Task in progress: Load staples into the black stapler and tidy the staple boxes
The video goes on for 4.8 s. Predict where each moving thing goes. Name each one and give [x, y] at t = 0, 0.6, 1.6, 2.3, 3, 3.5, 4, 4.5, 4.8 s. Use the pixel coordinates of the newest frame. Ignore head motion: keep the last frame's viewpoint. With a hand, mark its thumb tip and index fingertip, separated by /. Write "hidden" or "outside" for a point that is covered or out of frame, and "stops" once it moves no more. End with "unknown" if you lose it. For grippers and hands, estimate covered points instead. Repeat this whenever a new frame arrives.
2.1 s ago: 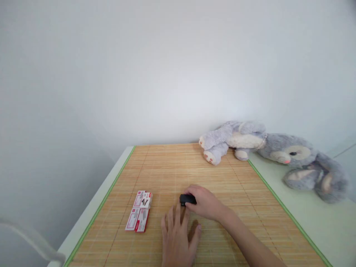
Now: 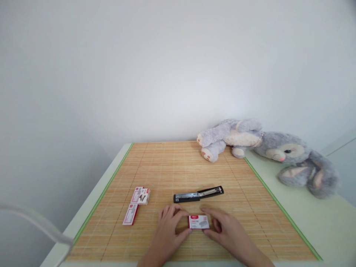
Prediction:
black stapler: [199, 195] [199, 195] [199, 195] [199, 195] [199, 195] [207, 206] [207, 208] [209, 207] [206, 208]
red and white staple box with grey picture: [199, 222] [191, 221] [196, 220] [196, 220] [198, 224] stops
strip of staples: hidden hidden [195, 216] [203, 215] [200, 220] [192, 207] [192, 209] hidden hidden
left hand: [188, 231]/[189, 217] [184, 229]/[185, 218] [184, 230]/[185, 218] [183, 230]/[184, 218] [186, 219]/[183, 210] [188, 215]/[187, 205] stops
right hand: [208, 230]/[203, 213] [195, 220]/[193, 223] [205, 218]/[203, 214] [204, 221]/[200, 217] [199, 227]/[193, 213] [195, 210]/[191, 207] [199, 214]/[197, 211] [229, 211]/[222, 196] [219, 206]/[218, 200]

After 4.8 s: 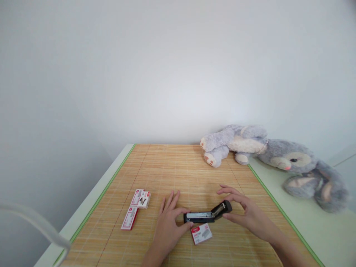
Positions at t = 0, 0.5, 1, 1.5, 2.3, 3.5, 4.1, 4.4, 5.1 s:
black stapler: [209, 215] [197, 215] [206, 205] [211, 214] [201, 219] stops
red and white staple box with grey picture: [201, 234] [201, 234] [203, 235] [181, 226] [192, 228] [191, 226] hidden hidden hidden
staple box with red-bordered label: [136, 198] [136, 198] [136, 198] [136, 198] [136, 198] [162, 204] [192, 226] [193, 226] [194, 228]
staple box with red-bordered label: [130, 218] [130, 218] [130, 218] [130, 218] [130, 218] [130, 218] [130, 218] [130, 218] [144, 217]
left hand: [191, 225]/[190, 213] [192, 225]/[190, 214] [198, 259]/[210, 231] [186, 245]/[183, 215] [198, 248]/[196, 218] [166, 201]/[159, 195] [192, 220]/[191, 220] [190, 218]/[188, 218] [151, 215]/[145, 207]
right hand: [224, 214]/[222, 207] [195, 221]/[194, 215] [204, 208]/[205, 203] [207, 204]/[207, 203] [200, 210]/[201, 216] [208, 208]/[203, 206] [204, 213]/[199, 212] [205, 213]/[201, 209] [207, 213]/[202, 208]

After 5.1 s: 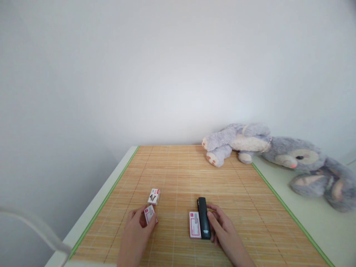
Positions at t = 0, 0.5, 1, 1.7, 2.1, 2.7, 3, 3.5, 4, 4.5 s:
black stapler: [204, 218] [204, 218] [204, 218] [204, 218] [204, 218] [204, 217] [205, 217] [207, 216] [260, 215] [262, 214]
staple box with red-bordered label: [149, 216] [187, 220] [192, 226] [196, 224] [196, 223] [196, 223] [196, 223] [198, 220] [252, 215] [255, 221]
small white staple box: [154, 197] [154, 197] [154, 197] [154, 197] [159, 195] [195, 201] [195, 202] [199, 203] [246, 201] [247, 201]
left hand: [155, 214]/[150, 206] [191, 221]/[187, 210] [199, 250]/[199, 216] [200, 239]/[201, 218] [158, 193]/[155, 192] [194, 196]/[192, 198] [193, 197]/[191, 199] [201, 215]/[192, 201] [253, 217]/[237, 198] [244, 225]/[239, 200]
right hand: [209, 212]/[205, 207] [209, 213]/[204, 208] [208, 214]/[203, 209] [208, 215]/[203, 212] [208, 229]/[212, 208] [203, 240]/[200, 209] [203, 240]/[201, 211] [209, 236]/[203, 207] [262, 235]/[251, 215] [266, 238]/[257, 219]

